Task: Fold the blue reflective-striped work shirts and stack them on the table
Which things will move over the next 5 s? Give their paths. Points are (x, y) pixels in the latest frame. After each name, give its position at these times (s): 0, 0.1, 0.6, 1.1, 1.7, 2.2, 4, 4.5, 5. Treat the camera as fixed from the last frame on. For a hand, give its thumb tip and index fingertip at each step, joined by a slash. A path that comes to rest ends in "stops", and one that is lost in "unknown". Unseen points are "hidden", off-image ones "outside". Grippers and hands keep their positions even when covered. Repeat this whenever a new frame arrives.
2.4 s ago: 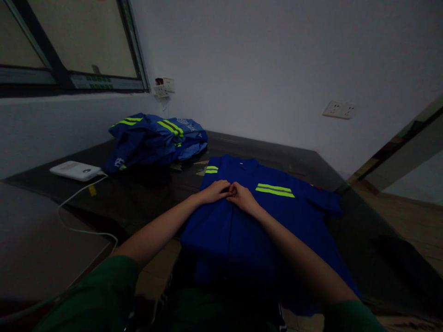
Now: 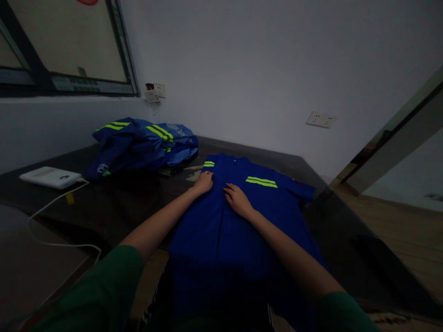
blue reflective-striped work shirt: (239, 231) (238, 229) (237, 227) (236, 227) (237, 227) (237, 228) (240, 226) (231, 228) (227, 232)
left hand: (212, 179)/(216, 174) (215, 182)/(218, 176) (217, 183)/(217, 176) (217, 184)/(217, 176) (219, 183)/(218, 176) (221, 184)/(219, 176) (303, 194)/(318, 191) (249, 164)/(248, 156) (230, 168)/(227, 148)
right hand: (226, 194)/(223, 187) (225, 187)/(221, 183) (219, 181)/(222, 182) (222, 182)/(227, 183) (224, 184)/(230, 185) (232, 185)/(233, 185) unknown

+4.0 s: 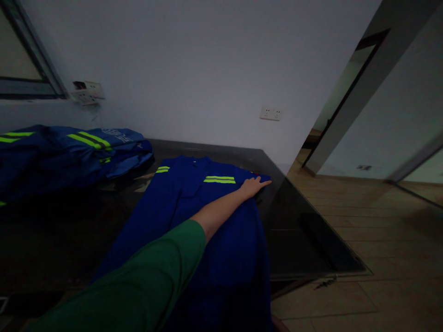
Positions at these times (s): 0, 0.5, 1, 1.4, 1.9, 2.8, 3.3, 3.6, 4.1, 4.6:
blue reflective-striped work shirt: (201, 231) (190, 235) (173, 246) (172, 242) (170, 242) (171, 239) (168, 240) (172, 238) (168, 240) (167, 241)
left hand: (257, 185)/(269, 180) (201, 165)/(200, 157) (179, 171)/(174, 151) (170, 182)/(169, 161) (163, 196)/(169, 181) outside outside outside outside outside

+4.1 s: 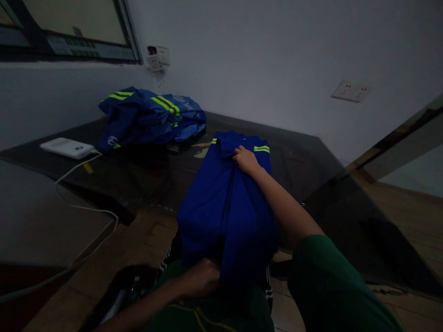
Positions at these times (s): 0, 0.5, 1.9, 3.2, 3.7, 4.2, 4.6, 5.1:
blue reflective-striped work shirt: (229, 202) (227, 203) (230, 211) (226, 205) (224, 209) (224, 212) (224, 212) (223, 207)
left hand: (222, 280)/(220, 292) (212, 268)/(214, 263) (223, 228)/(239, 217) (218, 179)/(227, 176) (225, 179)/(232, 174) (225, 183)/(233, 182) (229, 189)/(231, 190) (208, 262)/(209, 266)
right hand: (235, 160)/(236, 163) (243, 165)/(234, 163) (267, 237)/(259, 224) (268, 151)/(268, 150) (234, 181)/(229, 185) (241, 180)/(239, 182) (234, 182)/(233, 180) (235, 183)/(236, 184)

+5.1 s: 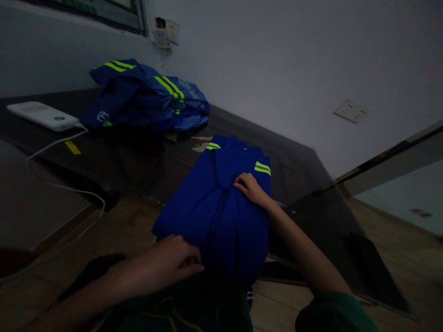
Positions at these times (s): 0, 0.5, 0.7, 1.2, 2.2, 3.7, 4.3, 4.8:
blue reflective-striped work shirt: (220, 207) (221, 208) (223, 201) (226, 196) (227, 197) (227, 197) (227, 197) (223, 198)
left hand: (202, 267)/(201, 269) (211, 276)/(211, 274) (218, 265)/(217, 266) (222, 264)/(225, 254) (234, 243)/(245, 220) (240, 200)/(240, 184) (185, 244)/(189, 247) (185, 248)/(183, 234)
right hand: (234, 183)/(235, 185) (234, 182)/(235, 183) (236, 177)/(237, 177) (239, 169)/(238, 169) (233, 174)/(235, 163) (236, 173)/(234, 164) (260, 207)/(251, 197) (245, 272)/(246, 253)

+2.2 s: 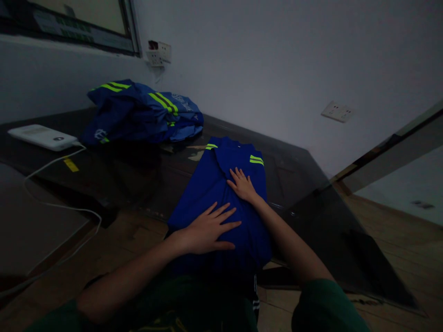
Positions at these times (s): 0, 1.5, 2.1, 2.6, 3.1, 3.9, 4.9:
blue reflective-striped work shirt: (223, 203) (223, 203) (223, 203) (222, 205) (222, 216) (236, 219) hidden
left hand: (233, 249)/(242, 225) (237, 206)/(236, 190) (183, 254)/(188, 257) (184, 259)/(183, 245) (173, 281)/(167, 257) (159, 271)/(162, 270) unknown
right hand: (228, 180)/(230, 169) (232, 179)/(229, 171) (255, 210)/(246, 202) (247, 279)/(248, 260) (258, 308)/(264, 276) (309, 325)/(303, 308) unknown

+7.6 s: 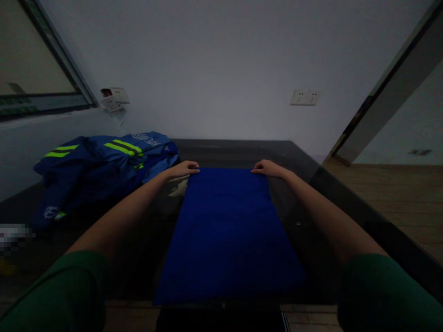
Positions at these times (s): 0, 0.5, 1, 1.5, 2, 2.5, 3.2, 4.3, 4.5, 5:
blue reflective-striped work shirt: (228, 229) (230, 228) (228, 227) (228, 227) (227, 233) (226, 232) (226, 226) (229, 246) (229, 246) (229, 241)
left hand: (201, 173)/(198, 174) (204, 181)/(200, 179) (204, 189)/(208, 183) (192, 216)/(201, 204) (175, 252)/(180, 231) (170, 259)/(178, 246) (210, 229)/(213, 212) (189, 204)/(192, 193) (189, 195)/(191, 191) (189, 196)/(187, 192)
right hand: (251, 173)/(257, 175) (251, 180)/(253, 183) (244, 199)/(241, 189) (262, 244)/(252, 227) (297, 276)/(290, 256) (280, 272)/(272, 258) (252, 246)/(250, 224) (264, 205)/(264, 203) (264, 197)/(266, 202) (262, 196)/(263, 194)

